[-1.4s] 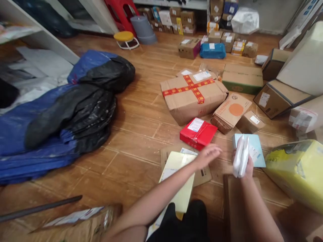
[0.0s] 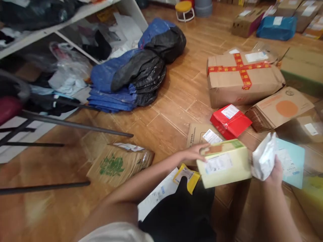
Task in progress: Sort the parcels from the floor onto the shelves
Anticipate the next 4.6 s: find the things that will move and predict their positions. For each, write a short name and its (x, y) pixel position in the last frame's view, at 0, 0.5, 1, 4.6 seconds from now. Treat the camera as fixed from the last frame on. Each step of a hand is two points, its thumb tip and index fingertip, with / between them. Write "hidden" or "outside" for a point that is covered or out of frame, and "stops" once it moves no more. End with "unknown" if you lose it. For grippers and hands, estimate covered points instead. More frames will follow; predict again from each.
small white plastic mailer: (258, 155) (238, 173) (210, 160) hidden
small white mailer with printed label: (266, 157) (247, 174) (221, 165) (256, 168)
pale yellow box: (224, 163) (233, 158) stops
small yellow packet: (186, 177) (186, 179) (201, 153) (234, 158)
large flat white mailer: (158, 195) (158, 195) (158, 195) (225, 133)
left hand: (203, 161)/(208, 148) (184, 181)/(181, 178) (203, 151)/(202, 155) (178, 146)/(175, 145)
right hand: (271, 156)/(265, 152) (250, 171)/(247, 165) (226, 164)/(226, 153) (259, 162)/(258, 149)

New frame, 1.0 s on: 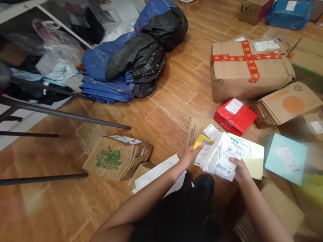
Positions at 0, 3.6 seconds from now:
small white mailer with printed label: (224, 160) (260, 165)
small yellow packet: (203, 148) (239, 154)
large flat white mailer: (157, 176) (232, 128)
left hand: (206, 145)/(204, 149) (178, 138)/(175, 137)
right hand: (229, 159)/(228, 148) (264, 159)/(262, 145)

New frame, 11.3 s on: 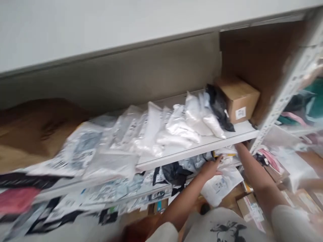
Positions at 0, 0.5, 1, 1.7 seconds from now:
small white mailer with printed label: hidden (253, 174) (242, 188) (271, 200)
small yellow packet: hidden (237, 163) (226, 180) (261, 199)
puffy white mailer with blue-marked label: (221, 186) (209, 187) (214, 168) (213, 171)
left hand: (222, 175)/(221, 156) (208, 176)/(204, 170) (213, 164)/(208, 160) (214, 159)/(208, 156)

